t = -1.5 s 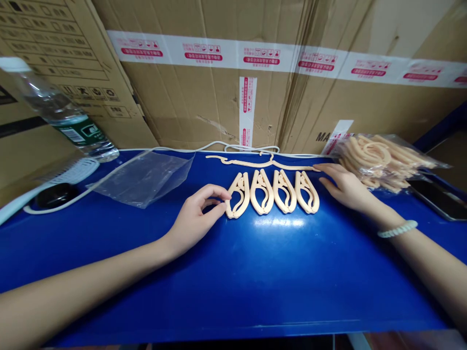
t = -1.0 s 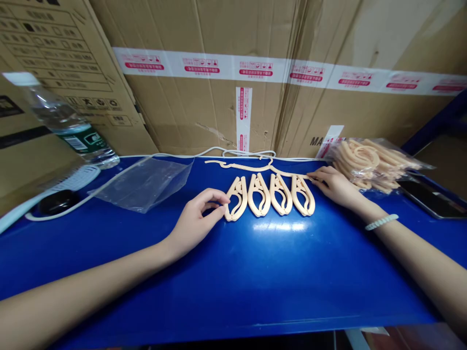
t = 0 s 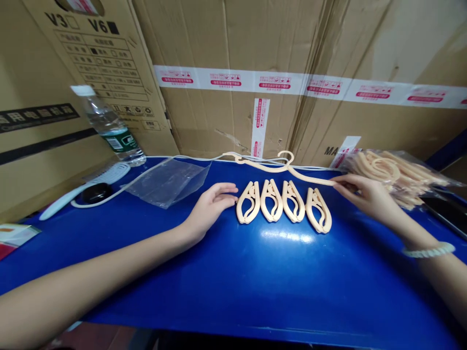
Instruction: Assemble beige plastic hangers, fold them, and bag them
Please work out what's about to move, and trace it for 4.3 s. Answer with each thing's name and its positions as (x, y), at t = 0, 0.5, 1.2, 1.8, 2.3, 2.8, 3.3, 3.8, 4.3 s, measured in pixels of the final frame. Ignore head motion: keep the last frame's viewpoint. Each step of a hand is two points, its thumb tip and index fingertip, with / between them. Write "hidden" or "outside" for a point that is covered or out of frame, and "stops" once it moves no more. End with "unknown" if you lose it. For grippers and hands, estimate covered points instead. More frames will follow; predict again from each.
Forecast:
beige folding plastic hanger: (287, 167) (267, 184) (267, 183) (272, 186) (278, 232) (266, 226) (275, 219) (280, 213) (279, 217)
left hand: (237, 198)/(235, 187) (246, 210)/(245, 184) (242, 203)/(241, 198) (244, 205)/(242, 200) (254, 216)/(247, 206) (255, 219)/(243, 213) (254, 230)/(267, 215) (256, 234)/(272, 210) (258, 247)/(277, 213)
right hand: (334, 185)/(331, 184) (325, 200)/(318, 195) (332, 204)/(314, 194) (322, 198)/(316, 186) (312, 205)/(311, 190) (295, 251)/(276, 229) (296, 245)/(280, 215) (298, 240)/(282, 212) (299, 249)/(280, 219)

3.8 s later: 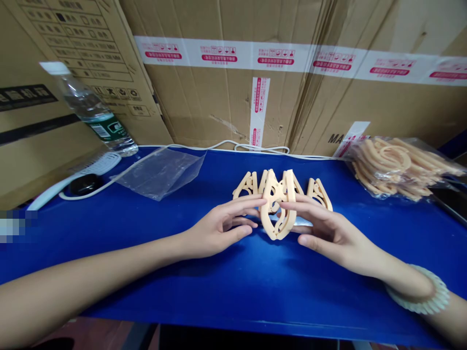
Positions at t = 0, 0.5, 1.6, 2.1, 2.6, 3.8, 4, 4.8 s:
beige folding plastic hanger: (279, 206) (278, 211) (354, 210) (350, 210) (333, 197) (314, 173) (313, 172) (320, 174)
beige folding plastic hanger: (246, 188) (246, 188) (246, 188) (249, 193) (244, 189) (236, 164) stops
beige folding plastic hanger: (266, 183) (266, 183) (266, 183) (266, 183) (268, 190) (255, 161) stops
beige folding plastic hanger: (296, 187) (296, 187) (296, 187) (296, 187) (294, 192) (269, 166) stops
beige folding plastic hanger: (319, 195) (319, 195) (319, 195) (319, 195) (315, 194) (293, 169) stops
clear plastic bag: (161, 172) (161, 172) (161, 172) (161, 172) (161, 172) (161, 172) (153, 171) (238, 182)
left hand: (253, 228)/(270, 202) (254, 241)/(275, 206) (251, 241)/(271, 216) (252, 234)/(263, 208) (257, 247)/(264, 205) (227, 180)/(230, 160) (206, 173)/(198, 153) (245, 217)/(263, 211)
right hand: (298, 235)/(281, 205) (299, 245)/(279, 212) (349, 212)/(335, 193) (339, 222)/(333, 190) (301, 230)/(293, 197) (284, 200)/(280, 186) (286, 201)/(280, 193) (317, 181)/(302, 176)

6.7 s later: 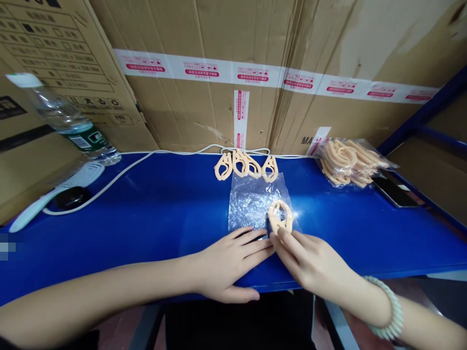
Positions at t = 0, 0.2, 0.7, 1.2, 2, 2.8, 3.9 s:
beige folding plastic hanger: (280, 219) (278, 199) (275, 195) stops
beige folding plastic hanger: (240, 163) (240, 163) (240, 163) (240, 163) (240, 163) (245, 165) (284, 255)
beige folding plastic hanger: (270, 169) (270, 169) (270, 168) (302, 178) (244, 198) stops
right hand: (283, 247)/(275, 242) (278, 222)/(277, 227) (280, 167)/(264, 161) (321, 182)/(308, 174) (253, 218)/(248, 216) (251, 159)/(240, 160) (330, 301)/(297, 285)

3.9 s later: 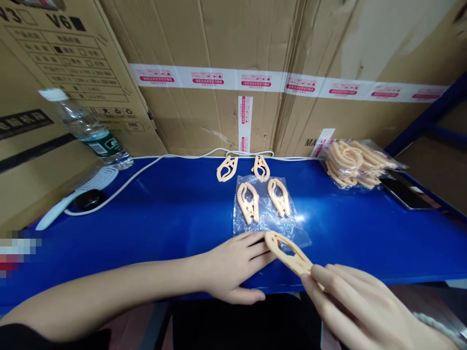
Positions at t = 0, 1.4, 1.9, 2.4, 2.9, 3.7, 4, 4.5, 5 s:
beige folding plastic hanger: (227, 169) (227, 169) (227, 169) (227, 169) (227, 169) (227, 169) (225, 167) (263, 181) (283, 221)
beige folding plastic hanger: (289, 255) (266, 197) (266, 197) (266, 197) (266, 197) (266, 197) (266, 197) (266, 197) hidden
beige folding plastic hanger: (260, 168) (260, 169) (278, 168) (286, 246) (277, 233) (251, 200) (251, 200) (251, 200) hidden
right hand: (335, 299)/(302, 285) (265, 162)/(252, 161) (299, 168)/(287, 159) (339, 268)/(307, 247) (304, 269)/(283, 253) (250, 172)/(239, 174) (232, 162)/(221, 159) (291, 193)/(278, 179) (290, 255)/(283, 249)

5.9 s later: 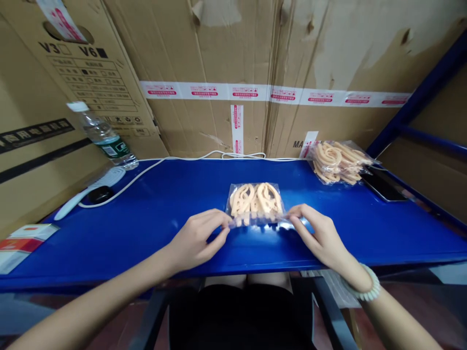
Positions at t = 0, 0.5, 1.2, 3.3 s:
clear plastic bag: (256, 205) (253, 226) (263, 244) (342, 152)
left hand: (226, 228)/(229, 233) (222, 242)/(228, 246) (234, 278)/(241, 283) (260, 224)/(266, 227)
right hand: (292, 218)/(291, 225) (288, 235)/(283, 238) (318, 257)/(303, 254) unknown

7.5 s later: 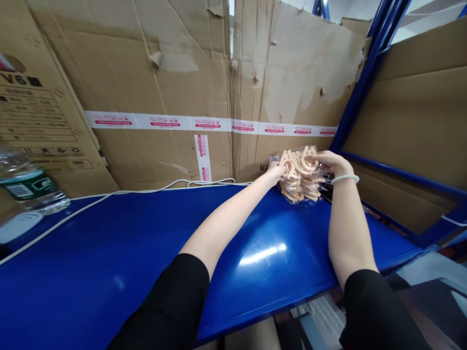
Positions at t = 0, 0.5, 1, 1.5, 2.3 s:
clear plastic bag: (299, 163) (210, 166) (206, 212) (208, 224) (211, 215)
left hand: (294, 158)/(291, 160) (203, 170)/(184, 166) (186, 221)/(192, 221) (177, 210)/(177, 216) (182, 208)/(168, 214)
right hand: (301, 157)/(313, 158) (217, 165)/(221, 161) (215, 200)/(212, 194) (228, 185)/(218, 187) (230, 200)/(232, 197)

